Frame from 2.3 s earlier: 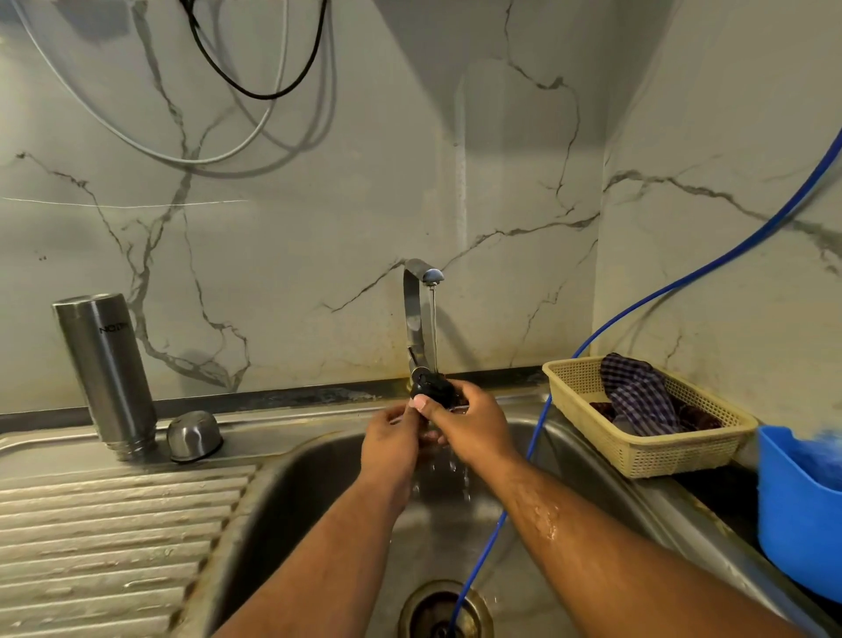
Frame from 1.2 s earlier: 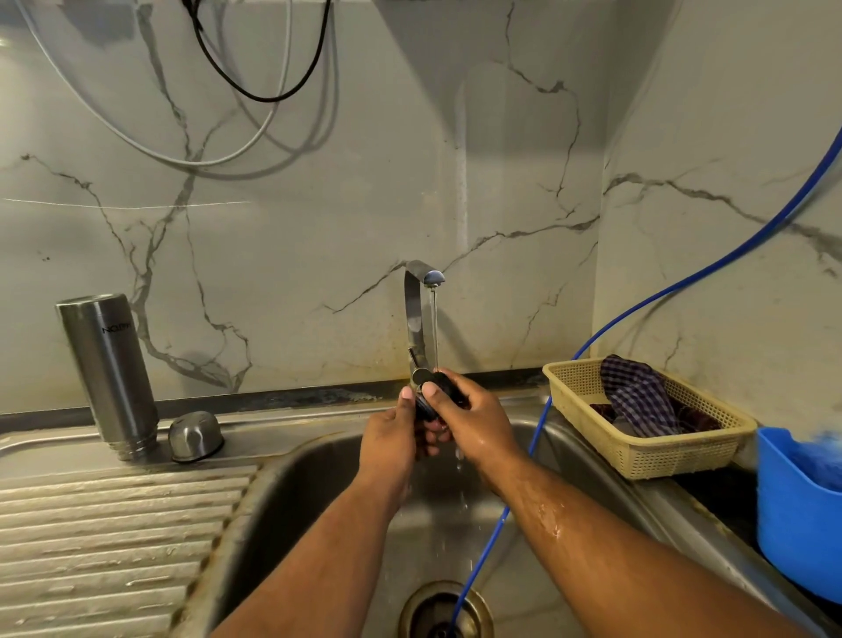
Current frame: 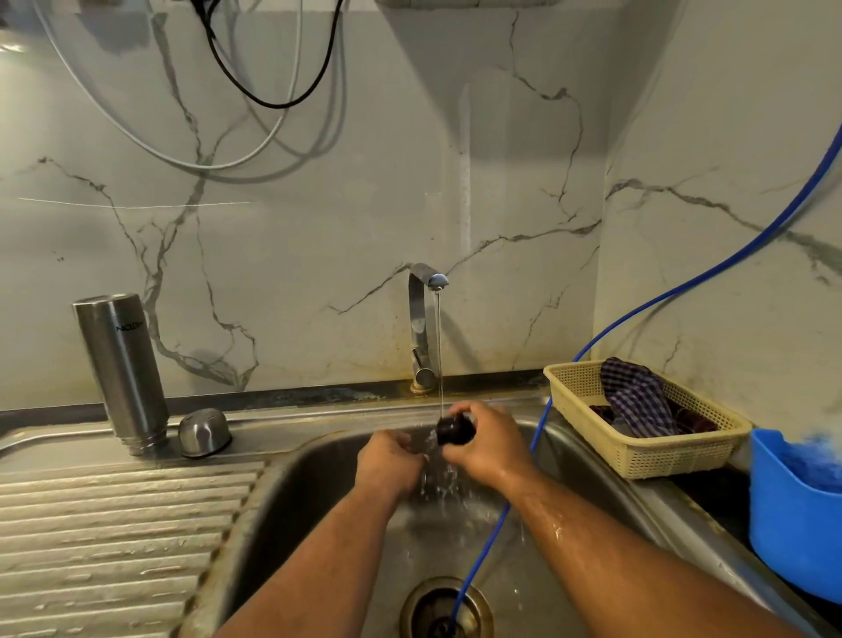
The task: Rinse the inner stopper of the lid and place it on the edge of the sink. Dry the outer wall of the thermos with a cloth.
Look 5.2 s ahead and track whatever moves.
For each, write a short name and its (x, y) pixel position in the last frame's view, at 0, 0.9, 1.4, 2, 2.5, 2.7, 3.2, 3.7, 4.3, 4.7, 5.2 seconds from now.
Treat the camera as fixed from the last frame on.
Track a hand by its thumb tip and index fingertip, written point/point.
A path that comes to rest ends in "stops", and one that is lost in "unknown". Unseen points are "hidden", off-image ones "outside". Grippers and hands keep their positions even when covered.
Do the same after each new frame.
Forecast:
black inner stopper: (455, 430) (405, 498) (381, 436) (302, 457) (139, 470) (139, 473) (134, 478) stops
left hand: (423, 457)/(411, 435) (354, 542)/(341, 469) (380, 516)/(349, 422) (333, 461)/(304, 436) (168, 480)/(130, 460) (172, 473)/(119, 451) (364, 412)/(371, 372) (402, 403)/(417, 343) (367, 472)/(374, 449) (334, 484)/(349, 434) (182, 353)/(126, 293)
right hand: (437, 444)/(449, 404) (384, 522)/(384, 473) (358, 468)/(361, 417) (344, 489)/(330, 403) (351, 499)/(337, 434) (351, 505)/(337, 449) (457, 480)/(467, 479) (455, 460)/(461, 452) (423, 416)/(423, 421) (407, 411)/(400, 404) (341, 519)/(326, 474)

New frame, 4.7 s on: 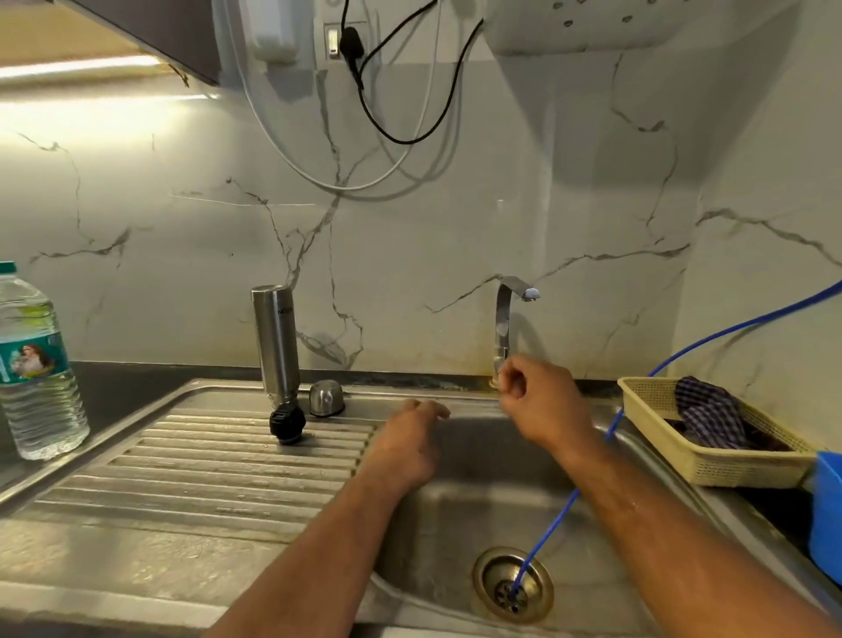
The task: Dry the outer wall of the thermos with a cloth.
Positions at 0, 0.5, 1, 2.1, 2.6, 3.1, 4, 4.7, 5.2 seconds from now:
steel thermos: (276, 346) (276, 346) (281, 339) (477, 414) (474, 421) (465, 417) (469, 427) (461, 423) (461, 430)
purple checked cloth: (710, 414) (710, 414) (710, 414) (687, 423) (699, 418) (688, 255) (476, 371) (481, 373) (468, 401)
left hand: (436, 447)/(448, 411) (324, 334)/(292, 286) (302, 342)/(265, 332) (504, 435)/(463, 386) (500, 437)/(463, 390) (496, 401)/(454, 379) (458, 365)/(496, 392) (441, 361)/(485, 392) (448, 363)/(480, 394)
right hand: (499, 398)/(495, 391) (439, 476)/(427, 440) (441, 470)/(430, 436) (668, 376)/(678, 369) (693, 383)/(704, 377) (715, 213)/(708, 220) (464, 403)/(463, 363) (512, 398)/(481, 342) (508, 425)/(472, 380)

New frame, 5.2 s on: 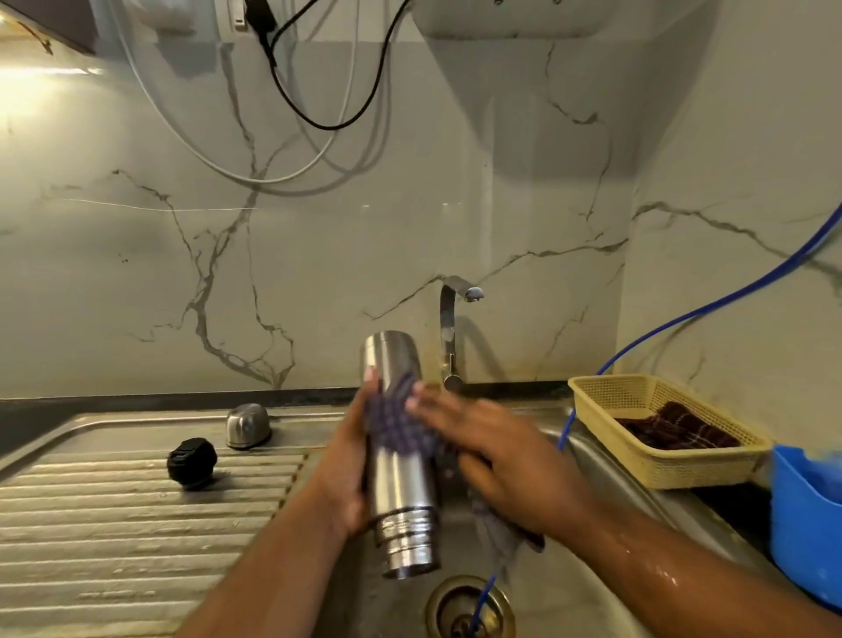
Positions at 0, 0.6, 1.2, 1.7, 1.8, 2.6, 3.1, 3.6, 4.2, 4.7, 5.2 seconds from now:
steel thermos: (400, 456) (407, 470) (432, 473) (436, 485) (430, 487) (420, 494) (428, 501) (427, 492) (428, 486) (414, 454) (418, 458)
purple checked cloth: (408, 421) (409, 483) (457, 376) (457, 375) (451, 385) (428, 429) (448, 404) (442, 442) (437, 437) (421, 493) (422, 522)
left hand: (381, 378)/(422, 410) (403, 390)/(438, 417) (439, 394)/(459, 426) (429, 403)/(468, 442) (427, 399)/(463, 442) (415, 397)/(444, 440) (422, 398)/(457, 452) (417, 388)/(455, 431) (425, 396)/(470, 445) (397, 386)/(430, 435) (403, 402)/(435, 446)
right hand: (453, 448)/(408, 398) (458, 471)/(405, 441) (491, 414)/(464, 348) (497, 410)/(463, 347) (490, 430)/(452, 365) (456, 448)/(431, 407) (460, 417)/(447, 376) (461, 455)/(438, 416) (455, 451)/(428, 410) (444, 488)/(409, 458) (451, 512)/(409, 478)

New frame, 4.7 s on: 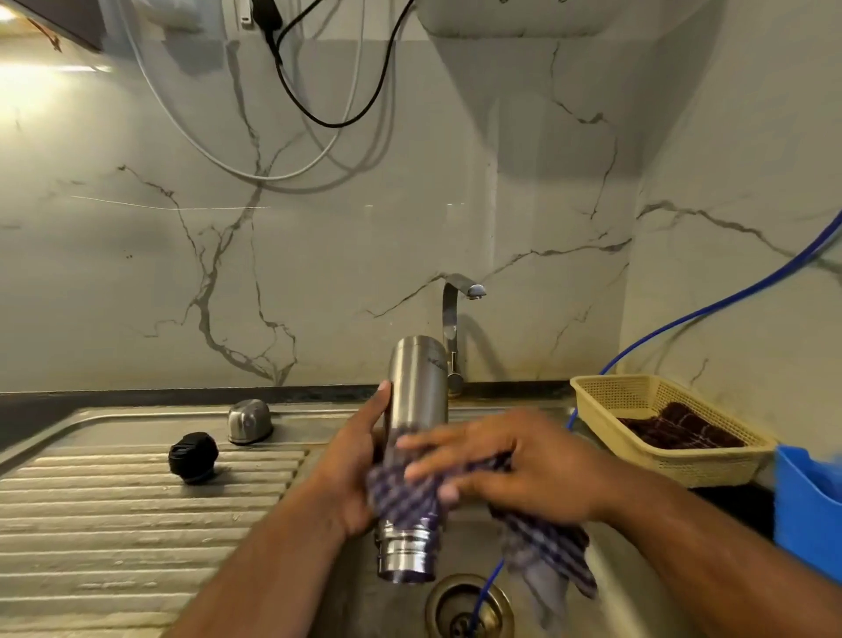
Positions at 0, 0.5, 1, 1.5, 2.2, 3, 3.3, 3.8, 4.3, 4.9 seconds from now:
steel thermos: (414, 450) (418, 454) (428, 476) (439, 466) (421, 463) (435, 471) (427, 442) (441, 438) (467, 446) (446, 447)
purple checked cloth: (421, 488) (421, 517) (452, 434) (530, 446) (441, 484) (430, 456) (560, 414) (557, 453) (558, 467) (563, 479)
left hand: (399, 382)/(431, 431) (404, 398)/(435, 442) (415, 407)/(454, 452) (424, 395)/(472, 442) (400, 386)/(456, 436) (400, 372)/(452, 415) (488, 439)/(442, 387) (486, 462)/(457, 396) (502, 488)/(478, 417) (498, 468)/(469, 382)
right hand: (444, 484)/(409, 453) (450, 507)/(409, 473) (466, 444)/(441, 406) (493, 389)/(483, 350) (441, 504)/(407, 456) (450, 478)/(420, 440) (540, 341)/(529, 311) (500, 368)/(485, 336) (490, 378)/(471, 350) (483, 353)/(460, 360)

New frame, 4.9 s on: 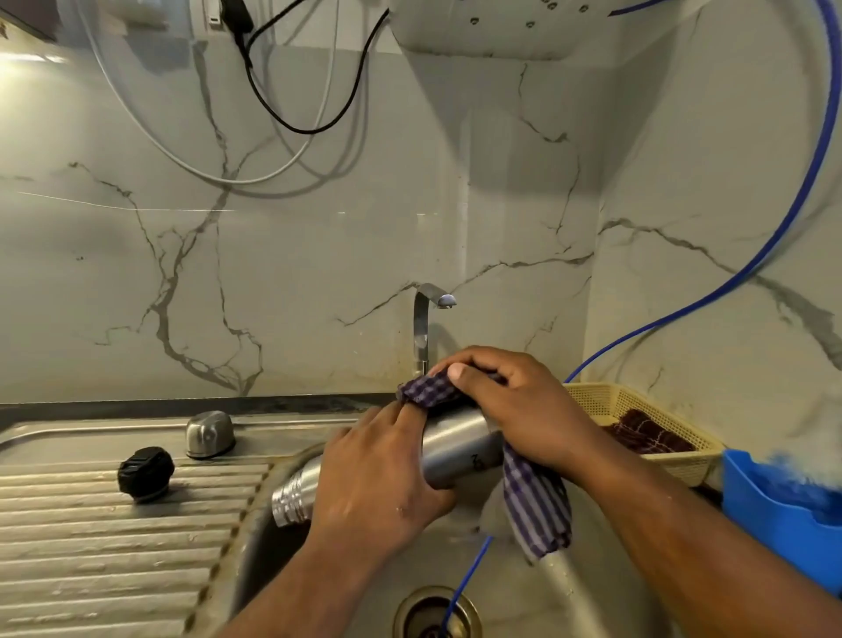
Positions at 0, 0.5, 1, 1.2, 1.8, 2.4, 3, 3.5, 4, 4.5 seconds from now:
steel thermos: (414, 458) (424, 445) (427, 398) (423, 388) (406, 401) (417, 401) (482, 416) (496, 437) (486, 411) (500, 414)
purple checked cloth: (529, 487) (516, 490) (534, 471) (531, 470) (429, 380) (459, 433) (491, 352) (535, 343) (563, 328) (581, 314)
left hand: (466, 478)/(439, 391) (483, 477)/(422, 385) (350, 365)/(346, 368) (361, 350)/(348, 345) (388, 367)/(366, 369) (451, 389)/(414, 386) (510, 508)/(468, 418) (495, 528)/(449, 438) (438, 412)/(442, 438) (417, 400)/(474, 453)
right hand: (452, 362)/(429, 370) (455, 405)/(454, 373) (509, 352)/(497, 349) (525, 348)/(498, 344) (437, 453)/(409, 341) (433, 484)/(431, 342) (482, 359)/(506, 331) (522, 347)/(531, 339) (558, 331)/(550, 327) (577, 318)/(570, 303)

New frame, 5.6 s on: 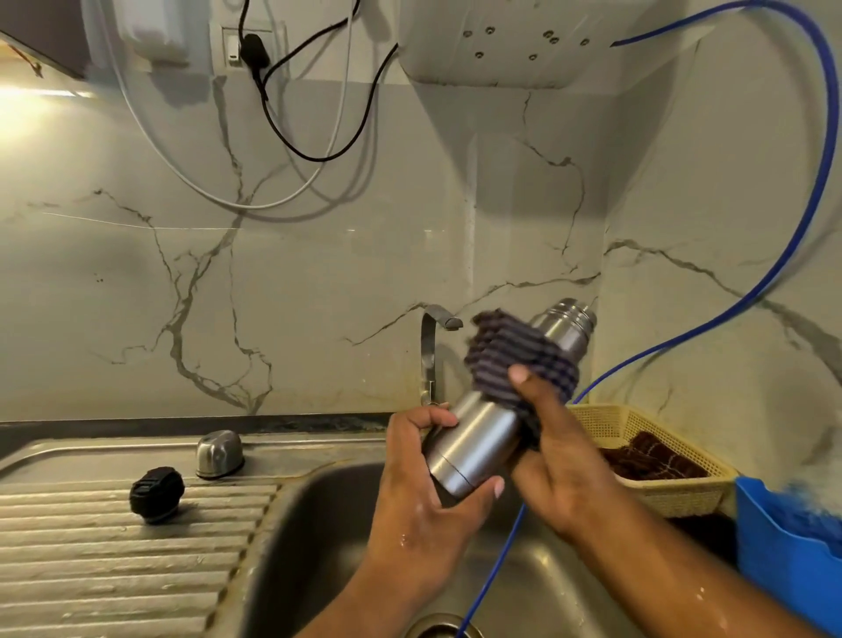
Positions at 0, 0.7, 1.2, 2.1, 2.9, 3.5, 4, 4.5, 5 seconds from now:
steel thermos: (500, 405) (359, 432) (358, 426) (308, 422) (410, 476) (442, 543) (434, 491) (340, 458) (400, 420)
purple checked cloth: (518, 362) (431, 487) (454, 429) (446, 448) (448, 399) (515, 438) (491, 487) (514, 496) (513, 498)
left hand: (506, 489)/(452, 413) (345, 386)/(335, 380) (314, 383)/(333, 382) (236, 386)/(250, 381) (474, 461)/(420, 390) (493, 510)/(485, 407) (460, 558)/(462, 452) (418, 498)/(451, 374) (443, 453)/(387, 351)
right hand: (503, 372)/(492, 370) (400, 532)/(411, 406) (439, 434)/(445, 403) (402, 465)/(443, 364) (456, 442)/(427, 347) (482, 422)/(444, 392) (450, 544)/(424, 444) (454, 431)/(442, 467) (468, 429)/(465, 486)

